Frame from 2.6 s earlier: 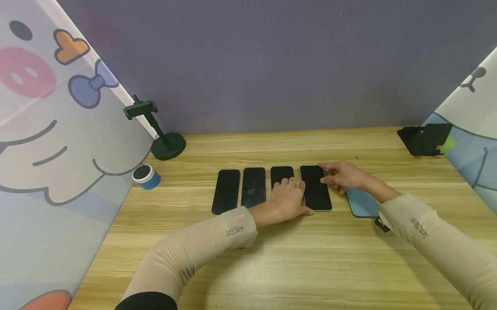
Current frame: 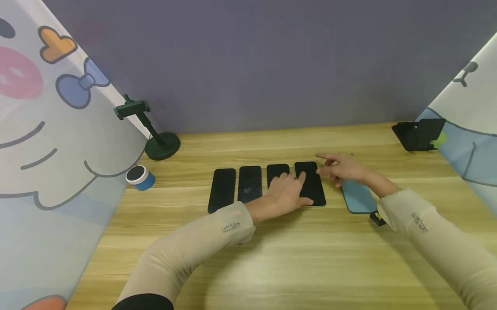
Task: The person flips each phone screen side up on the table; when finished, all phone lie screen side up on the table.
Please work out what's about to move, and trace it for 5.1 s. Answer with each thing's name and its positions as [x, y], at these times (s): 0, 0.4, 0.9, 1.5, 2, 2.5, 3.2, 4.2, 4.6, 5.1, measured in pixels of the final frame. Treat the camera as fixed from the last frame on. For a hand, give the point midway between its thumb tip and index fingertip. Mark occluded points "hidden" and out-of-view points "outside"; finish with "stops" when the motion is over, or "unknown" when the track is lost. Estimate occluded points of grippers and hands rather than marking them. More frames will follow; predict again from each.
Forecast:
light blue phone: [357, 190] [357, 190] [357, 190] [355, 189] [355, 189] [355, 188] [353, 189] [351, 180] stops
left hand: [313, 190] [342, 194] [357, 198] [359, 202] [357, 201] [356, 199] [354, 201] [350, 194] stops
right hand: [320, 163] [343, 158] [359, 163] [357, 164] [357, 166] [357, 166] [358, 167] [356, 163] stops

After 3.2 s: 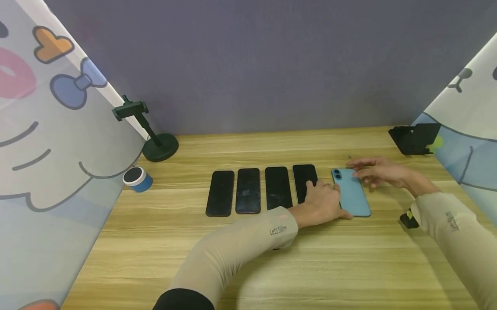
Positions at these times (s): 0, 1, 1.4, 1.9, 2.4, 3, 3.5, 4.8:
light blue phone: [351, 192] [349, 183] [349, 185] [348, 183] [347, 182] [345, 180] [343, 178] [343, 177]
left hand: [352, 204] [348, 197] [348, 197] [348, 196] [356, 193] [365, 193] [360, 191] [357, 188]
right hand: [355, 170] [354, 167] [354, 168] [354, 166] [352, 165] [351, 163] [352, 159] [352, 156]

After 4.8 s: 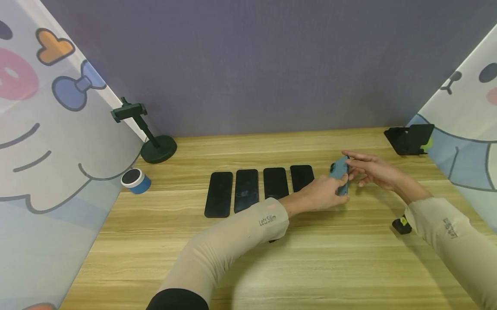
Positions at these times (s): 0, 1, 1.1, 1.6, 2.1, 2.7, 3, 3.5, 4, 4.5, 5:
light blue phone: [339, 177] [336, 179] [336, 179] [335, 176] [337, 173] [339, 176] [340, 179] [337, 183] stops
left hand: [354, 188] [335, 182] [333, 181] [331, 177] [332, 176] [336, 181] [337, 187] [335, 191] stops
right hand: [348, 156] [347, 156] [348, 158] [354, 163] [354, 164] [354, 163] [353, 167] [349, 171] [345, 172] stops

